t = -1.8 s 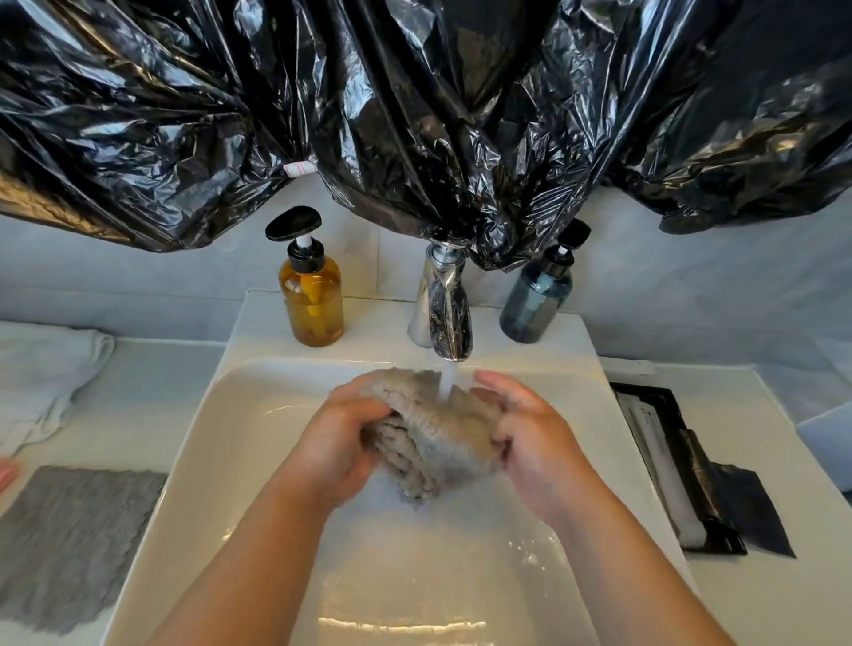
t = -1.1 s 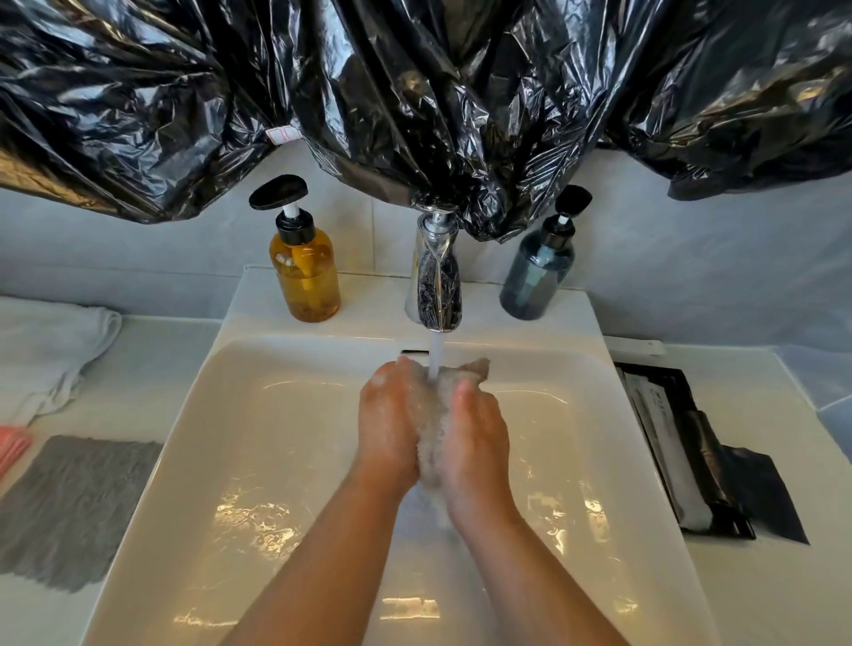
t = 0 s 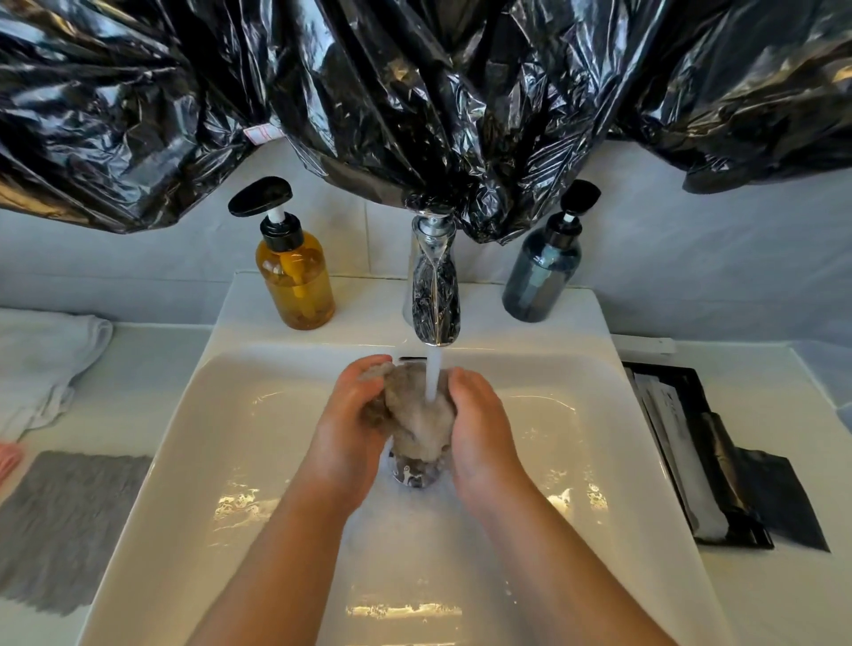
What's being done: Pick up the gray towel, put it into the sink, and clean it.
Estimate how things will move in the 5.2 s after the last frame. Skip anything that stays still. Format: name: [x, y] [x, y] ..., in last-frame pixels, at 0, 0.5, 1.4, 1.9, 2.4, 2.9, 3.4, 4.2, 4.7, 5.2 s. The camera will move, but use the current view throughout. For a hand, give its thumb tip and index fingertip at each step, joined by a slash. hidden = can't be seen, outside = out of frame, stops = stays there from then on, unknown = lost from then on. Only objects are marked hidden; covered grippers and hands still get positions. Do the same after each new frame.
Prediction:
gray towel: [417, 413] [429, 425] [425, 406] [431, 404] [421, 409] [436, 428] [434, 436] [432, 427] [431, 423] [430, 418]
left hand: [391, 378]/[400, 367] [405, 362]/[423, 378] [415, 363]/[428, 378] [428, 409]/[422, 382] [418, 362]/[429, 379] [421, 365]/[415, 376] [451, 382]/[434, 399] [421, 370]/[439, 384] [402, 344]/[433, 366] [386, 360]/[401, 381]
right hand: [453, 372]/[427, 379] [430, 366]/[421, 371] [432, 384]/[430, 385] [465, 375]/[453, 354] [417, 363]/[427, 384] [464, 379]/[431, 392] [451, 355]/[432, 374] [450, 365]/[437, 384] [465, 378]/[446, 375] [456, 364]/[441, 361]

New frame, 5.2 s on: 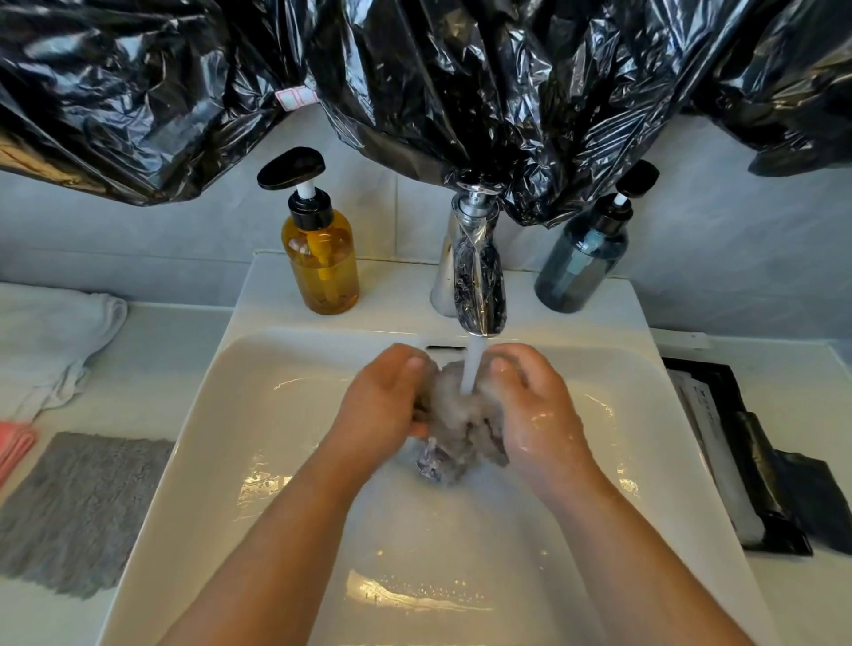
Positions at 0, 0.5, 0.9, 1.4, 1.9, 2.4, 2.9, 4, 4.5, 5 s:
gray towel: [462, 412] [462, 403] [460, 417] [464, 415] [456, 408] [468, 412] [448, 403] [467, 407] [461, 387] [473, 401]
left hand: [416, 349]/[431, 372] [432, 338]/[447, 366] [445, 347]/[442, 384] [481, 467]/[481, 393] [422, 366]/[465, 372] [463, 344]/[463, 373] [410, 347]/[438, 367] [465, 340]/[464, 358] [442, 345]/[445, 353] [456, 342]/[463, 370]
right hand: [492, 356]/[475, 352] [491, 382]/[485, 365] [481, 354]/[459, 360] [479, 389]/[449, 367] [484, 424]/[460, 390] [492, 336]/[472, 377] [469, 377]/[444, 366] [494, 355]/[474, 356] [481, 387]/[460, 352] [484, 359]/[475, 356]

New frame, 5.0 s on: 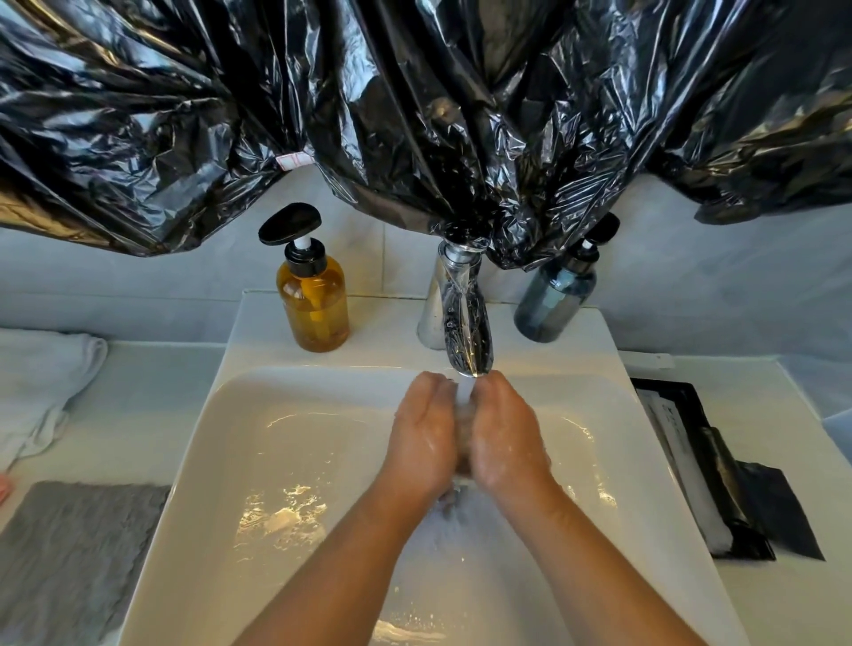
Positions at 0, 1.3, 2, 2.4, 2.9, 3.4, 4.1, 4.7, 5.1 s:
gray towel: [463, 433] [451, 435] [453, 444] [436, 420] [436, 420] [447, 417] [441, 429] [448, 444] [455, 428]
left hand: [446, 377]/[453, 403] [462, 466]/[436, 451] [407, 371]/[439, 391] [434, 375]/[437, 408] [435, 378]/[438, 396] [423, 360]/[439, 372] [426, 385]/[438, 388] [431, 386]/[447, 419] [429, 366]/[442, 380]
right hand: [472, 391]/[464, 389] [474, 381]/[450, 392] [470, 420]/[454, 404] [452, 389]/[445, 390] [439, 371]/[439, 403] [467, 391]/[439, 401] [440, 384]/[421, 403] [446, 381]/[437, 408] [471, 385]/[436, 397]

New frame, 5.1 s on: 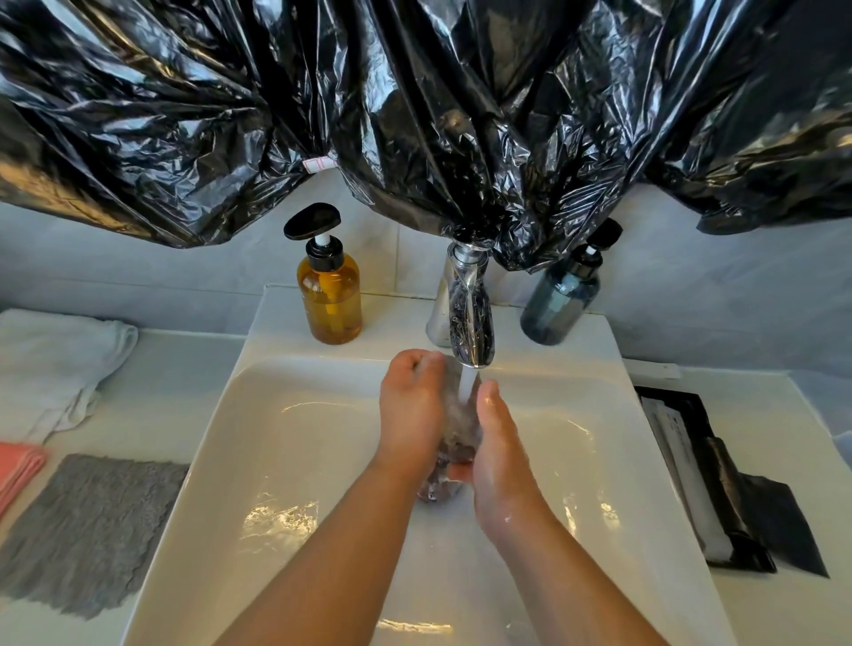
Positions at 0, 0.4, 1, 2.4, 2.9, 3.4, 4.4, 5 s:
gray towel: [458, 420] [449, 433] [436, 414] [453, 407] [469, 418] [439, 415] [471, 413] [436, 405]
left hand: [435, 360]/[447, 374] [452, 375]/[460, 405] [411, 381]/[440, 394] [448, 376]/[458, 384] [461, 391]/[468, 401] [435, 366]/[461, 384] [449, 414]/[462, 395] [424, 355]/[437, 353]
right hand: [475, 379]/[441, 390] [453, 374]/[433, 387] [459, 414]/[451, 405] [479, 400]/[468, 367] [498, 378]/[477, 393] [456, 386]/[430, 384] [509, 361]/[500, 363] [459, 372]/[422, 382]

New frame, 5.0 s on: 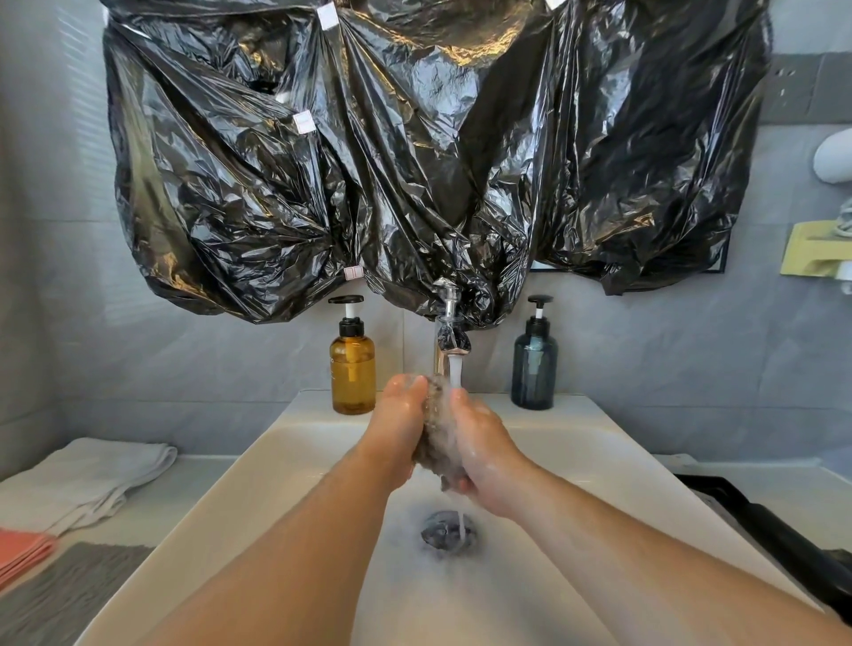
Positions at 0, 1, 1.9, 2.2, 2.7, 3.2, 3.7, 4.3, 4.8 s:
gray towel: [438, 430] [447, 436] [462, 439] [465, 422] [442, 412] [475, 411] [448, 427] [440, 419] [466, 426]
left hand: [423, 378]/[435, 385] [445, 397]/[461, 411] [457, 393]/[463, 408] [464, 403]/[470, 422] [419, 361]/[432, 382] [465, 389]/[468, 395] [444, 398]/[457, 406] [416, 373]/[443, 395] [472, 399]/[477, 412]
right hand: [450, 382]/[425, 410] [442, 389]/[442, 405] [475, 385]/[465, 404] [483, 390]/[481, 364] [461, 378]/[442, 398] [500, 385]/[480, 389] [460, 388]/[453, 403] [446, 392]/[444, 399] [487, 379]/[481, 400]

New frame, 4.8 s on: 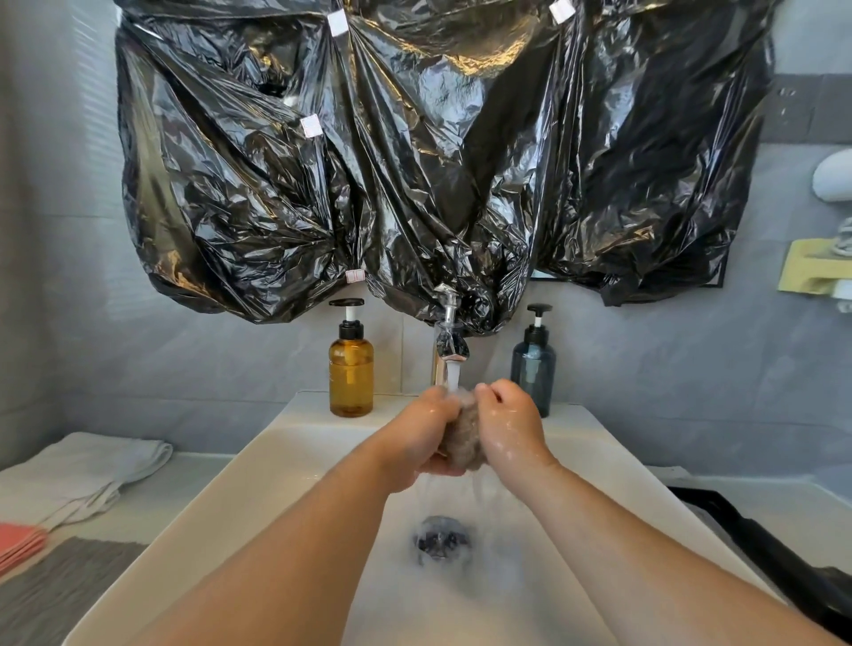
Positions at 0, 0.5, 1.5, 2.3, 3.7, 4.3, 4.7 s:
gray towel: [462, 432] [443, 425] [460, 448] [456, 447] [440, 440] [440, 415] [452, 446]
left hand: [469, 405]/[474, 418] [429, 386]/[451, 411] [428, 424]/[445, 415] [463, 398]/[476, 422] [425, 383]/[447, 393] [431, 377]/[447, 397] [471, 402]/[478, 427]
right hand: [485, 386]/[478, 406] [442, 386]/[426, 407] [499, 403]/[484, 411] [476, 391]/[463, 399] [460, 391]/[432, 410] [456, 385]/[454, 403] [479, 379]/[457, 396]

